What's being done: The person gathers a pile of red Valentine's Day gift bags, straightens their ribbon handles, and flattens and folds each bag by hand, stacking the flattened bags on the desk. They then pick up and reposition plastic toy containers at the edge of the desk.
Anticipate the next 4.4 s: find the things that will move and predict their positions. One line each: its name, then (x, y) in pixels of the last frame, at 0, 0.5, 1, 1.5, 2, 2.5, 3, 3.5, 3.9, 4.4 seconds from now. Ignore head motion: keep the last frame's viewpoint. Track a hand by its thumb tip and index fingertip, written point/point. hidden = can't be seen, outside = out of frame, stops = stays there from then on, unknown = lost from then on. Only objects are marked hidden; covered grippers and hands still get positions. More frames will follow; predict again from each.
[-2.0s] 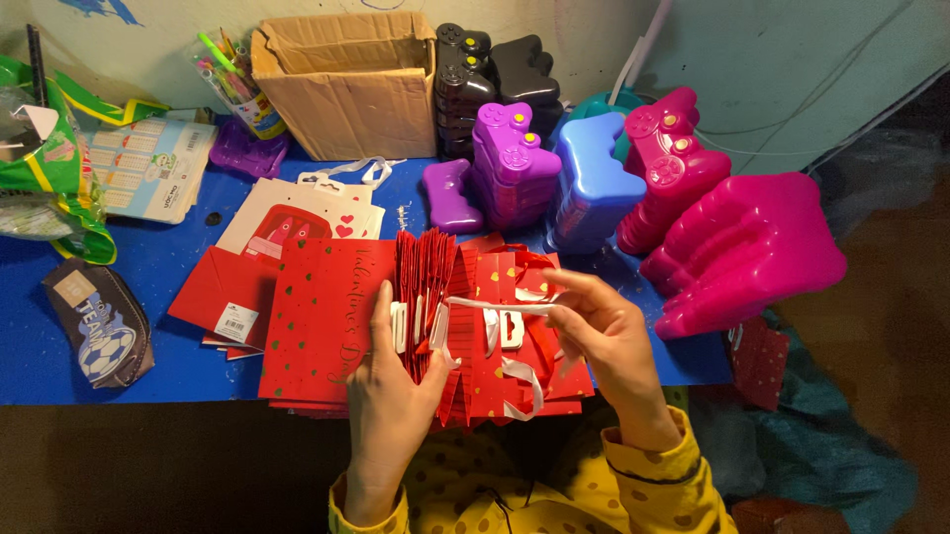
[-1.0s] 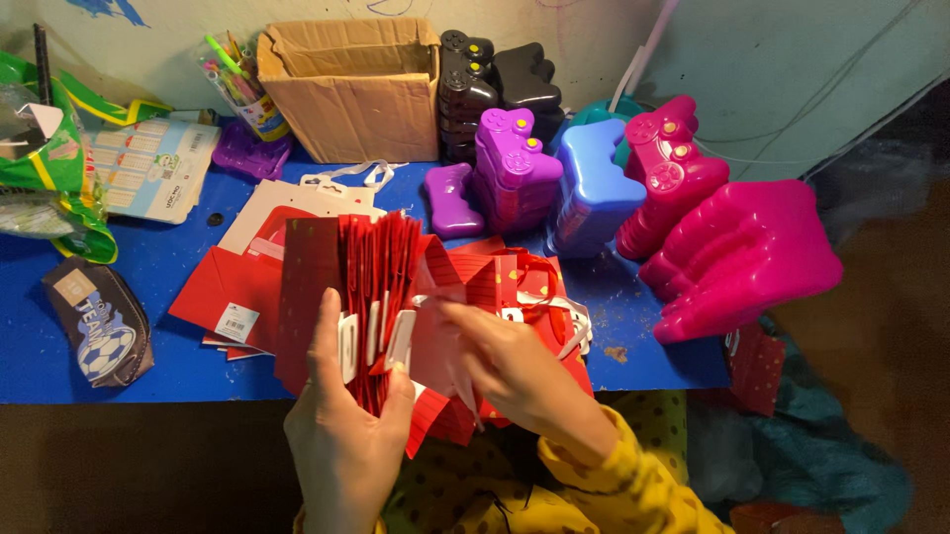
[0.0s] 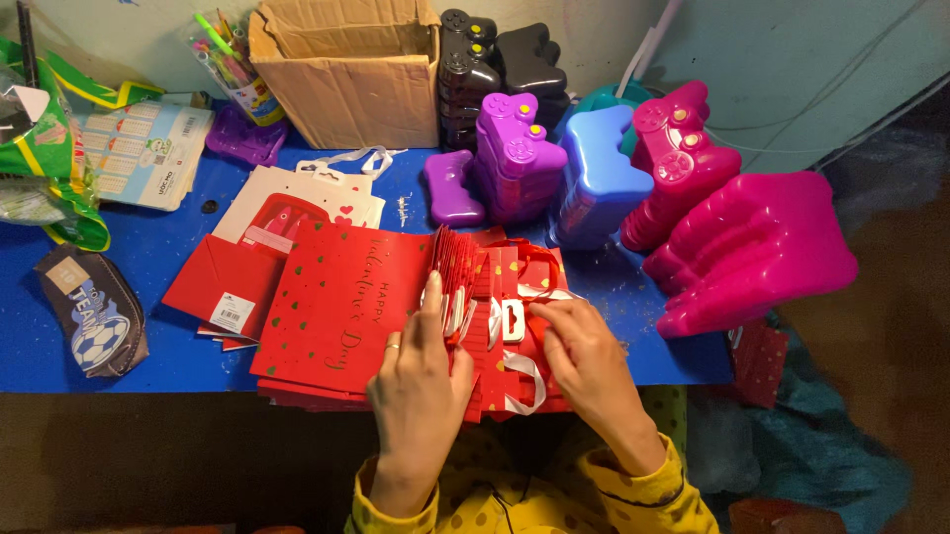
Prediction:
bunch of red Valentine's Day gift bags with shiny dotted fronts: (368, 316) (373, 319) (376, 314) (387, 310) (377, 312) (373, 312) (365, 309) stops
left hand: (457, 349)/(429, 275) (464, 350)/(427, 274) (458, 350)/(405, 273) (491, 350)/(443, 273) (472, 330)/(428, 254) (453, 328)/(396, 259) (414, 342)/(339, 264) (387, 352)/(307, 265) (389, 369)/(308, 281) (395, 359)/(313, 271)
right hand: (550, 331)/(537, 306) (525, 361)/(515, 314) (510, 363)/(525, 316) (516, 360)/(510, 309) (492, 360)/(471, 317) (508, 385)/(491, 362) (494, 408)/(451, 398) (479, 354)/(471, 361) (470, 337)/(450, 316) (456, 361)/(444, 315)

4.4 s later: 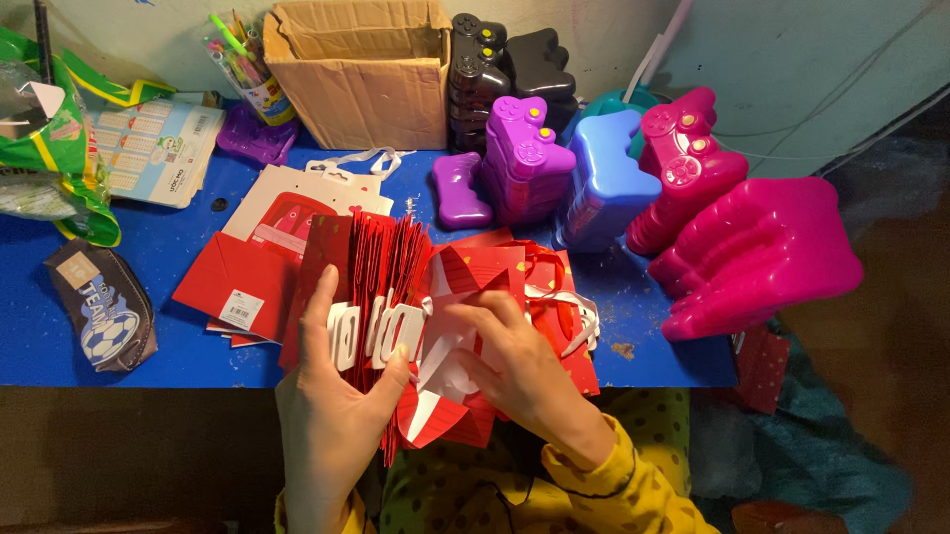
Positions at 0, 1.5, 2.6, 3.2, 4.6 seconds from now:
bunch of red Valentine's Day gift bags with shiny dotted fronts: (374, 309) (378, 310) (200, 248) (260, 264) (260, 264)
left hand: (404, 356)/(325, 268) (499, 370)/(446, 287) (319, 267)/(303, 188) (539, 360)/(495, 288) (485, 353)/(470, 352)
right hand: (463, 360)/(453, 314) (496, 358)/(503, 291) (487, 372)/(478, 322) (568, 330)/(559, 303) (500, 312)/(493, 307)

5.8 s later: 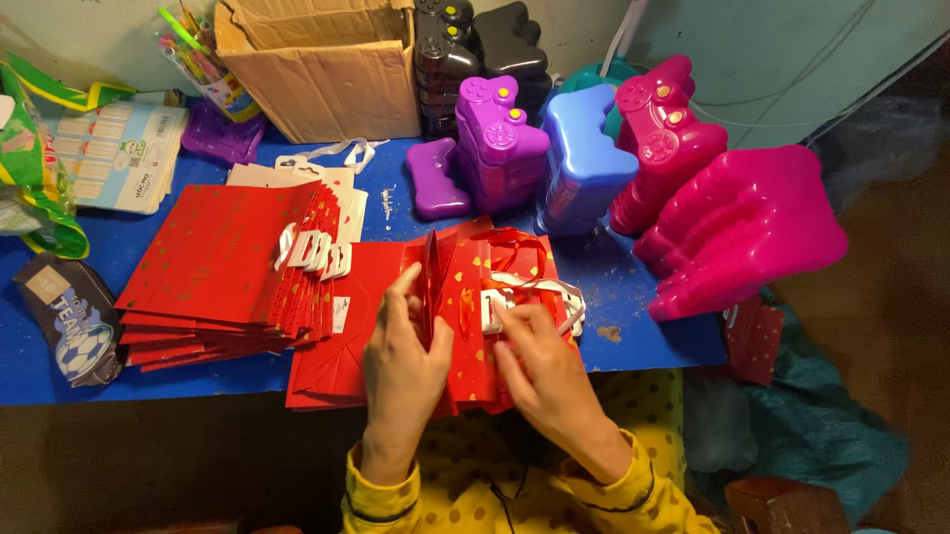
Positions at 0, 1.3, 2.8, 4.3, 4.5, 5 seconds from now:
left hand: (443, 313)/(411, 263) (435, 337)/(417, 289) (475, 383)/(414, 304) (416, 343)/(367, 266) (419, 344)/(390, 269) (449, 339)/(424, 284)
right hand: (500, 348)/(494, 301) (517, 320)/(504, 301) (460, 372)/(470, 299) (479, 417)/(496, 369) (477, 401)/(487, 361) (460, 430)/(440, 389)

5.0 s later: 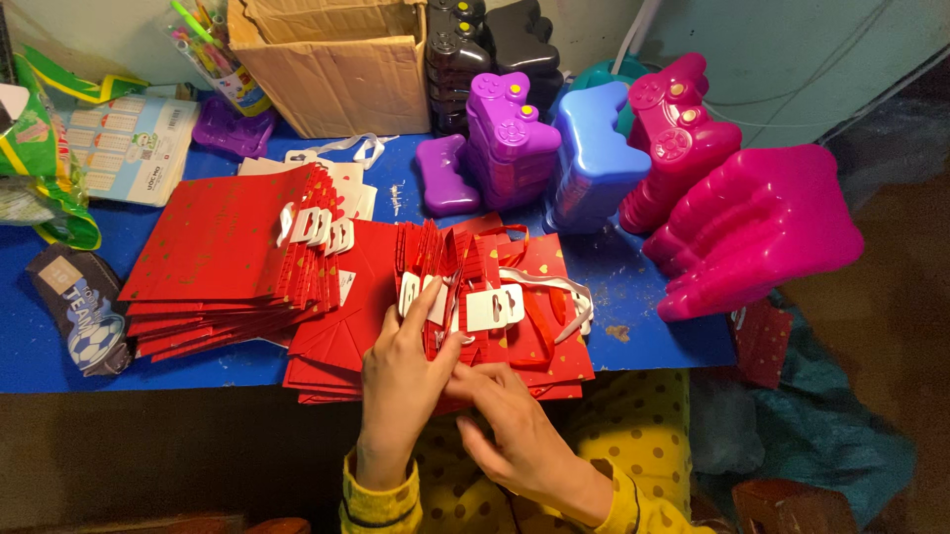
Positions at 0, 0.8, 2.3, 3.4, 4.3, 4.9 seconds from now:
bunch of red gift bags with gold hearts: (401, 311) (400, 315) (398, 310) (389, 318) (420, 312) (347, 223)
left hand: (456, 336)/(432, 280) (420, 334)/(408, 277) (443, 326)/(436, 275) (395, 337)/(379, 276) (540, 414)/(469, 313) (434, 374)/(417, 323)
right hand: (467, 426)/(447, 385) (517, 383)/(513, 343) (539, 316)/(546, 272) (459, 335)/(439, 313) (502, 337)/(517, 281) (483, 277)/(495, 174)

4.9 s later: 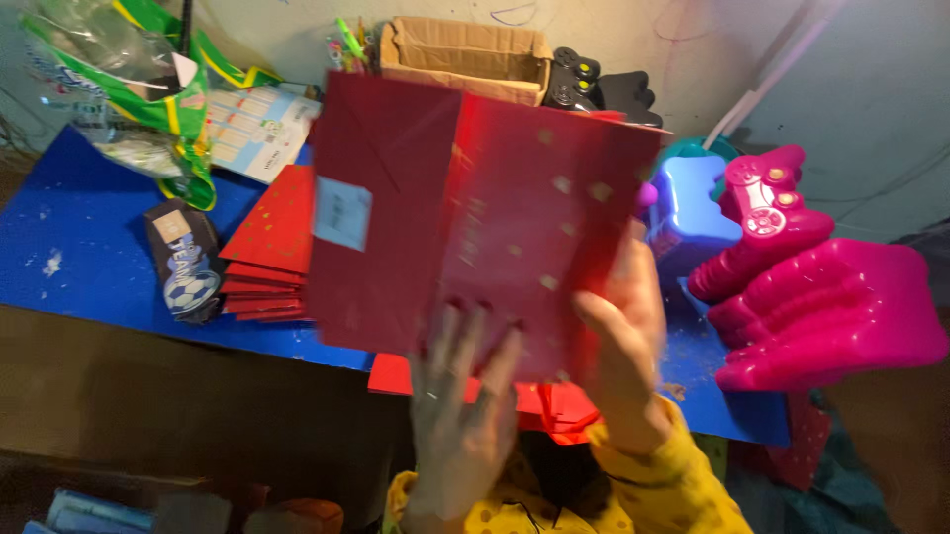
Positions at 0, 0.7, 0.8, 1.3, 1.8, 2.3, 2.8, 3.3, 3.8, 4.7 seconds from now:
bunch of red gift bags with gold hearts: (475, 230) (328, 231) stops
left hand: (504, 386)/(508, 333) (397, 323)/(383, 273) (431, 326)/(421, 282) (552, 378)/(527, 314) (535, 392)/(538, 344) (522, 392)/(538, 368) (531, 411)/(536, 391) (351, 475)/(350, 484) (527, 341)/(526, 339) (562, 399)/(516, 350)
right hand: (585, 304)/(609, 214) (560, 313)/(570, 265) (603, 322)/(612, 279) (590, 368)/(579, 346) (564, 380)/(563, 347) (555, 385)/(546, 345) (540, 370)/(551, 354) (544, 373)/(552, 363) (560, 384)/(566, 331) (542, 370)/(542, 352)

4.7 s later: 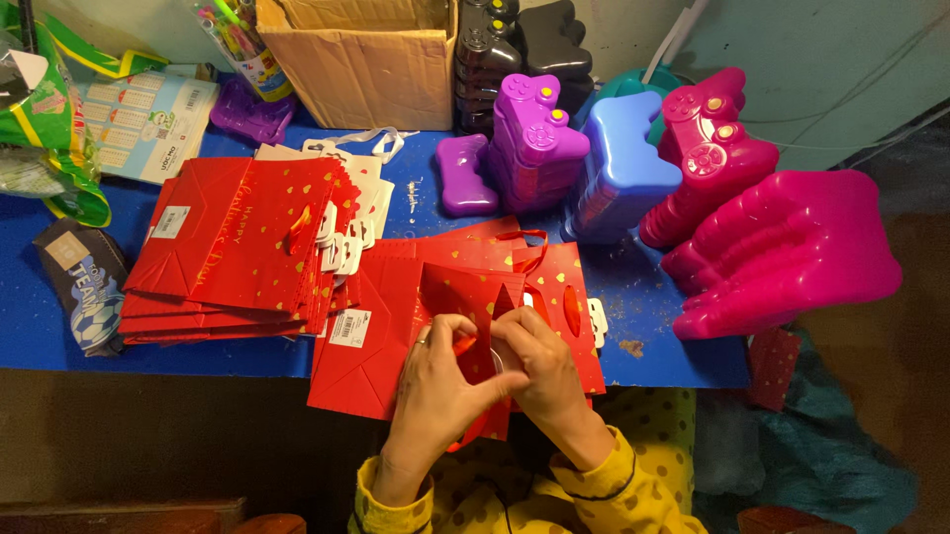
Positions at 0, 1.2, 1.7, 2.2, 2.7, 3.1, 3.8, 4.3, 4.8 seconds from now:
bunch of red gift bags with gold hearts: (416, 338) (417, 342) (408, 347) (410, 323) stops
left hand: (517, 376)/(465, 331) (424, 333)/(404, 346) (483, 365)/(454, 314) (476, 320)/(461, 264) (492, 346)/(449, 285) (466, 332)/(447, 298) (463, 326)/(445, 329) (430, 345)/(409, 346) (423, 355)/(404, 351)
right hand: (496, 347)/(493, 329) (457, 356)/(452, 330) (527, 385)/(496, 325) (528, 330)/(539, 285) (507, 341)/(502, 293) (512, 314)/(518, 267) (489, 331)/(471, 294) (449, 313)/(441, 300) (452, 317)/(455, 294)

